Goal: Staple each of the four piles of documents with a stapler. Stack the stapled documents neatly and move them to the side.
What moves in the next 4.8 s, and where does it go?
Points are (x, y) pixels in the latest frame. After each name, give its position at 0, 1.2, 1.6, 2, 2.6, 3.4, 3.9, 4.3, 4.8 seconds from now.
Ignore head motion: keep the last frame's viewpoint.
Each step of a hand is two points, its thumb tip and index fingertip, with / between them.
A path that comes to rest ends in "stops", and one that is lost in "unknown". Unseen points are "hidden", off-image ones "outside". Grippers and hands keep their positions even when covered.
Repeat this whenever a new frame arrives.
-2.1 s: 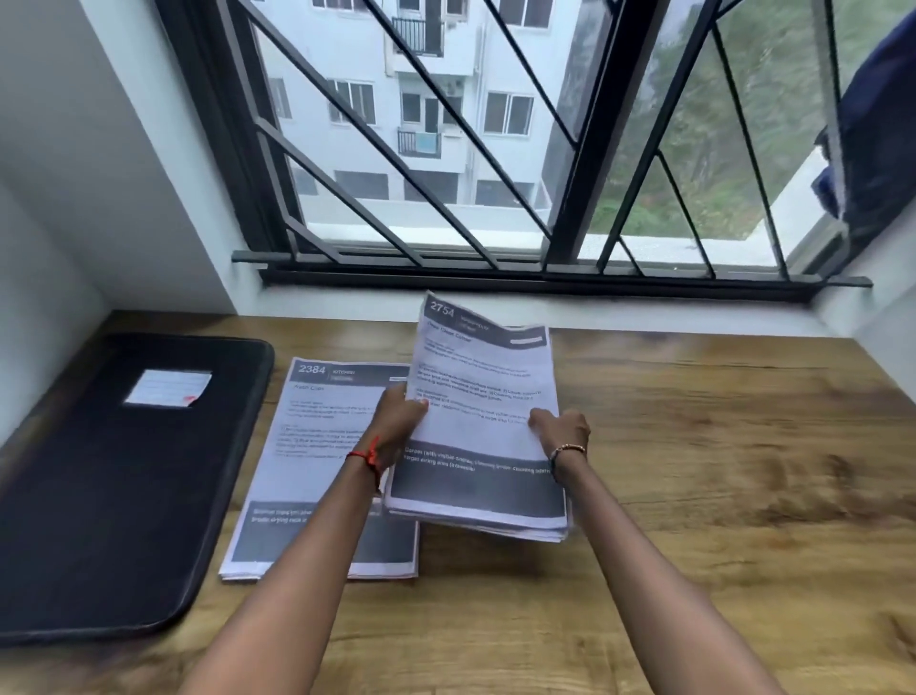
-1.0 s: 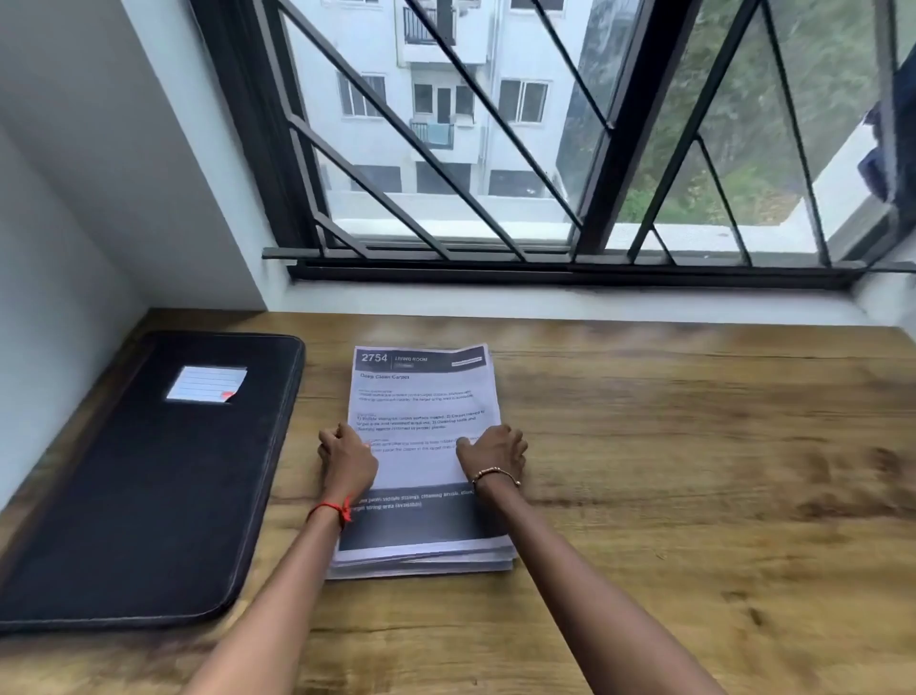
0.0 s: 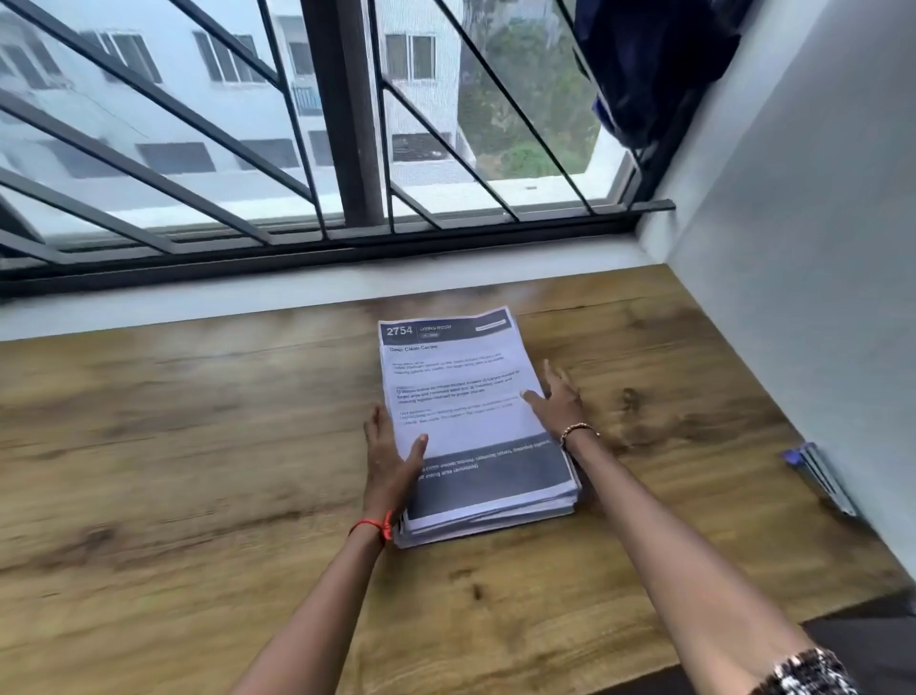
black zippered folder: outside outside outside outside outside outside (93, 493) (195, 477) (199, 475)
left hand: (424, 435)/(385, 401) (371, 447)/(329, 398) (183, 453)/(153, 402) outside outside outside outside (104, 550)/(9, 525) (110, 559)/(88, 525)
right hand: (522, 391)/(542, 368) (469, 385)/(494, 347) (262, 401)/(288, 356) outside outside outside (99, 488)/(187, 479) (206, 470)/(262, 460) (181, 510)/(241, 448)

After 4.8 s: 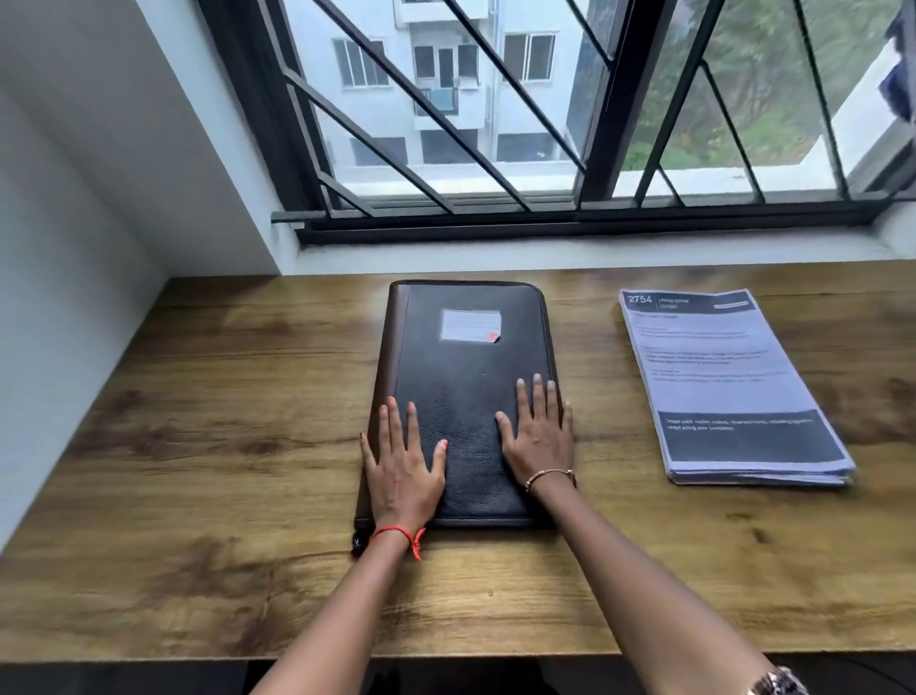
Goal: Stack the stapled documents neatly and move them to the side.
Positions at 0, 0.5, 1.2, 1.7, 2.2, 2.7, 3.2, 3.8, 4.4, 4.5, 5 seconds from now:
left hand: (443, 444)/(410, 417) (441, 446)/(406, 416) (440, 434)/(413, 427) (430, 317)/(395, 291) (431, 301)/(394, 281) (432, 303)/(395, 286) (432, 307)/(397, 294) (432, 303)/(394, 286) (434, 308)/(393, 288) stops
right hand: (501, 414)/(522, 377) (500, 417)/(524, 397) (504, 422)/(524, 413) (478, 282)/(477, 288) (404, 284)/(391, 282) (406, 292)/(395, 296) (410, 292)/(402, 297) (459, 291)/(453, 294) (496, 292)/(483, 299) (502, 293)/(488, 298) (530, 294)/(520, 298)

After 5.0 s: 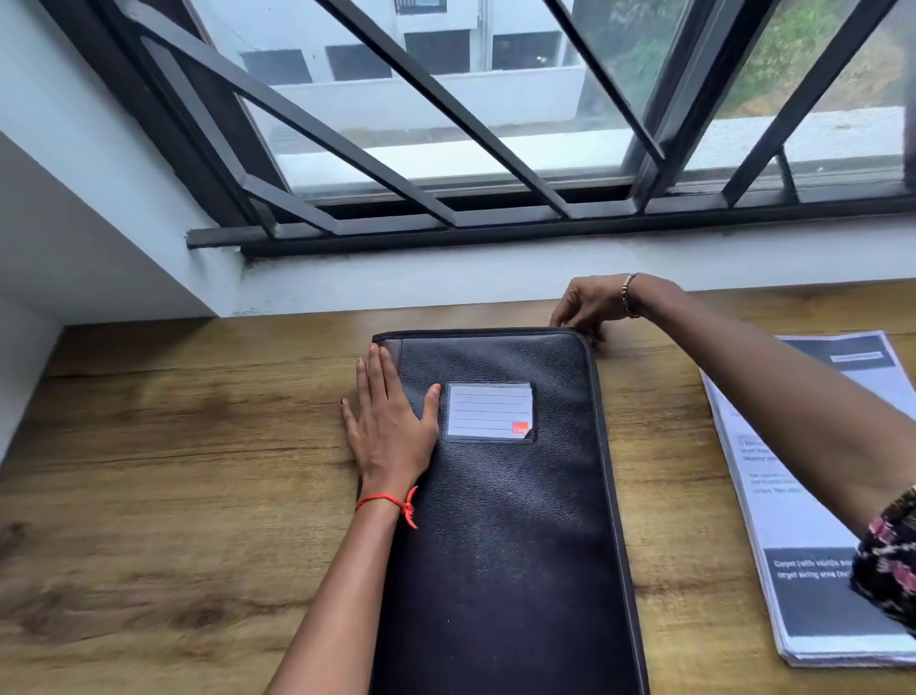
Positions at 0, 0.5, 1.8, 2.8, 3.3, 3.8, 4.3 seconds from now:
left hand: (437, 382)/(379, 347) (433, 384)/(376, 347) (428, 451)/(363, 417) (417, 635)/(353, 564) (399, 682)/(361, 598) stops
right hand: (565, 336)/(552, 343) (589, 372)/(578, 366) (622, 559)/(606, 546) outside outside outside outside

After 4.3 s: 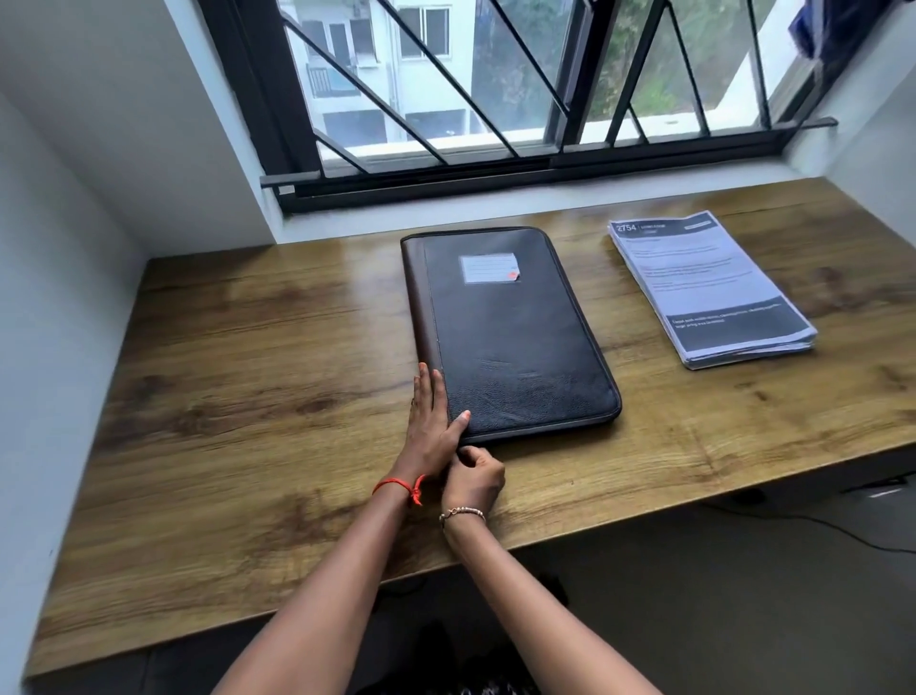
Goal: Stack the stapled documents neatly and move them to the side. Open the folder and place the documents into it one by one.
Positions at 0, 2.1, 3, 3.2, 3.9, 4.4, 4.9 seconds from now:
black zippered folder: (508, 330) (410, 354) (458, 373) stops
left hand: (466, 410)/(433, 365) (444, 454)/(375, 485) (466, 390)/(428, 356) (487, 381)/(447, 354) (520, 406)/(477, 376) (533, 394)/(494, 357) (528, 388)/(492, 364)
right hand: (447, 450)/(445, 456) (345, 407)/(351, 341) (471, 398)/(460, 388) (490, 424)/(481, 396) (549, 391)/(544, 354) (568, 369)/(560, 330) (559, 368)/(560, 354)

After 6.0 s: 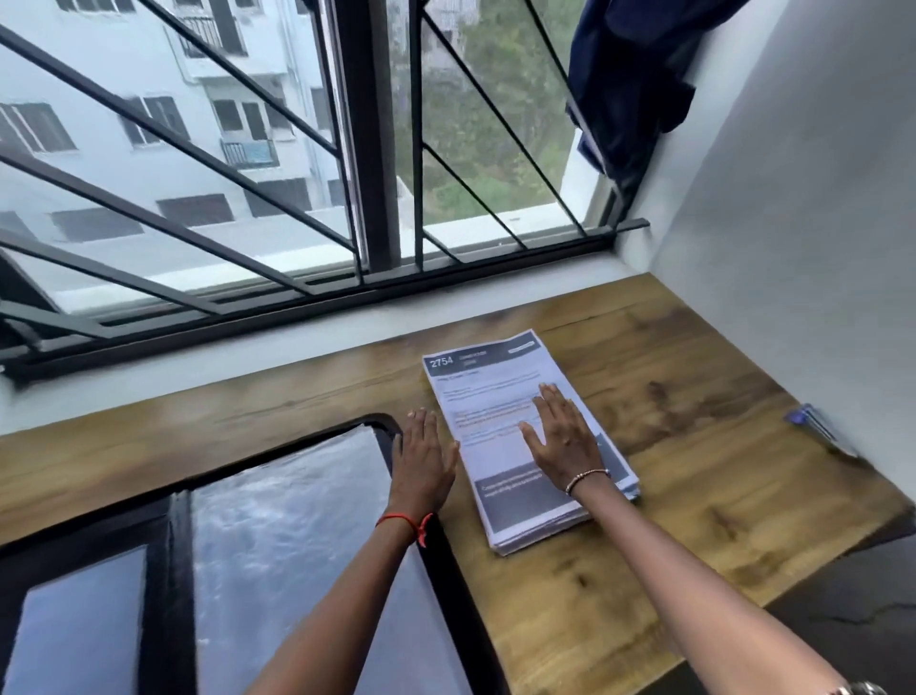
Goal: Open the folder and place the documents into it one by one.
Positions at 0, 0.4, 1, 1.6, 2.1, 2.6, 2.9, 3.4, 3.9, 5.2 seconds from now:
stapled document headed 2754: (522, 430) (522, 430) (526, 426) (522, 406) (367, 423) (286, 435) (313, 372) (296, 354) (259, 314) (177, 356)
left hand: (452, 435)/(428, 404) (471, 425)/(436, 405) (478, 435)/(477, 388) (470, 405)/(456, 357) (298, 440)/(267, 386) (201, 445)/(210, 422) (201, 503)/(206, 479) (214, 490)/(219, 486) (212, 491)/(217, 488) (217, 483)/(215, 482)
right hand: (521, 422)/(535, 405) (548, 404)/(565, 379) (550, 411)/(566, 387) (539, 365)/(558, 350) (404, 390)/(409, 379) (349, 432)/(352, 397) (368, 380)/(376, 356) (338, 364)/(359, 340) (304, 328)/(334, 305) (250, 356)/(234, 332)

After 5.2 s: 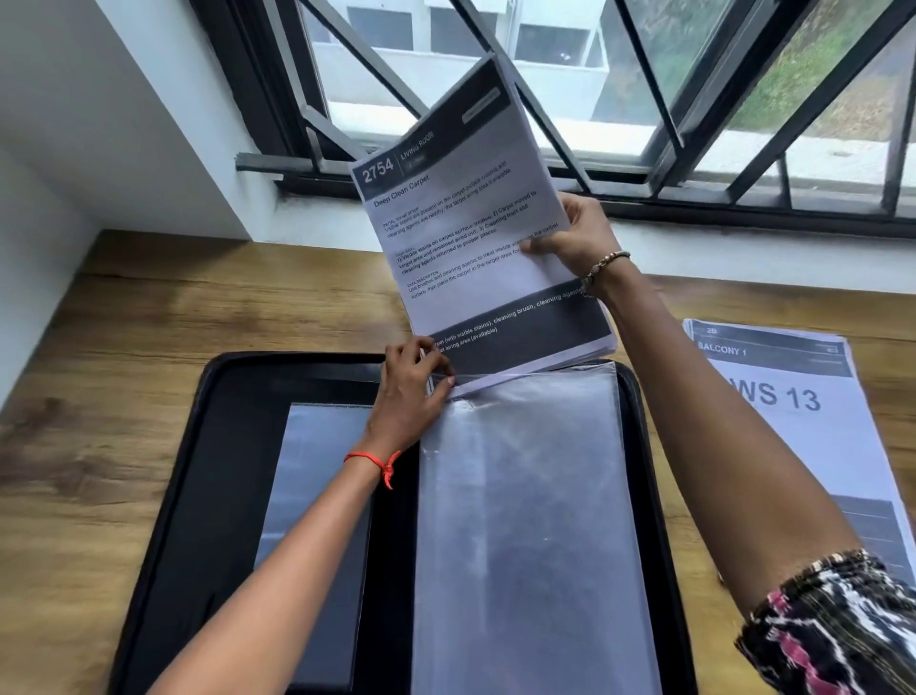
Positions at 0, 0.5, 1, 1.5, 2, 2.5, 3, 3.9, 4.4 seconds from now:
stapled document headed 2754: (477, 236) (482, 243) (478, 255) (482, 261) (498, 266) (500, 273) (501, 277) (503, 250) (510, 280)
left hand: (452, 376)/(447, 373) (560, 384)/(559, 379) (568, 377)/(577, 377) (597, 365)/(594, 367) (599, 368)/(582, 371) (597, 367)/(592, 371) (597, 366)/(592, 365) (565, 361)/(557, 361) (562, 362)/(555, 358)
right hand: (526, 255)/(528, 224) (521, 261)/(526, 229) (519, 274)/(528, 245) (523, 277)/(535, 250) (534, 286)/(548, 262) (531, 293)/(539, 270) (538, 293)/(545, 269) (540, 273)/(540, 244) (545, 296)/(548, 275)

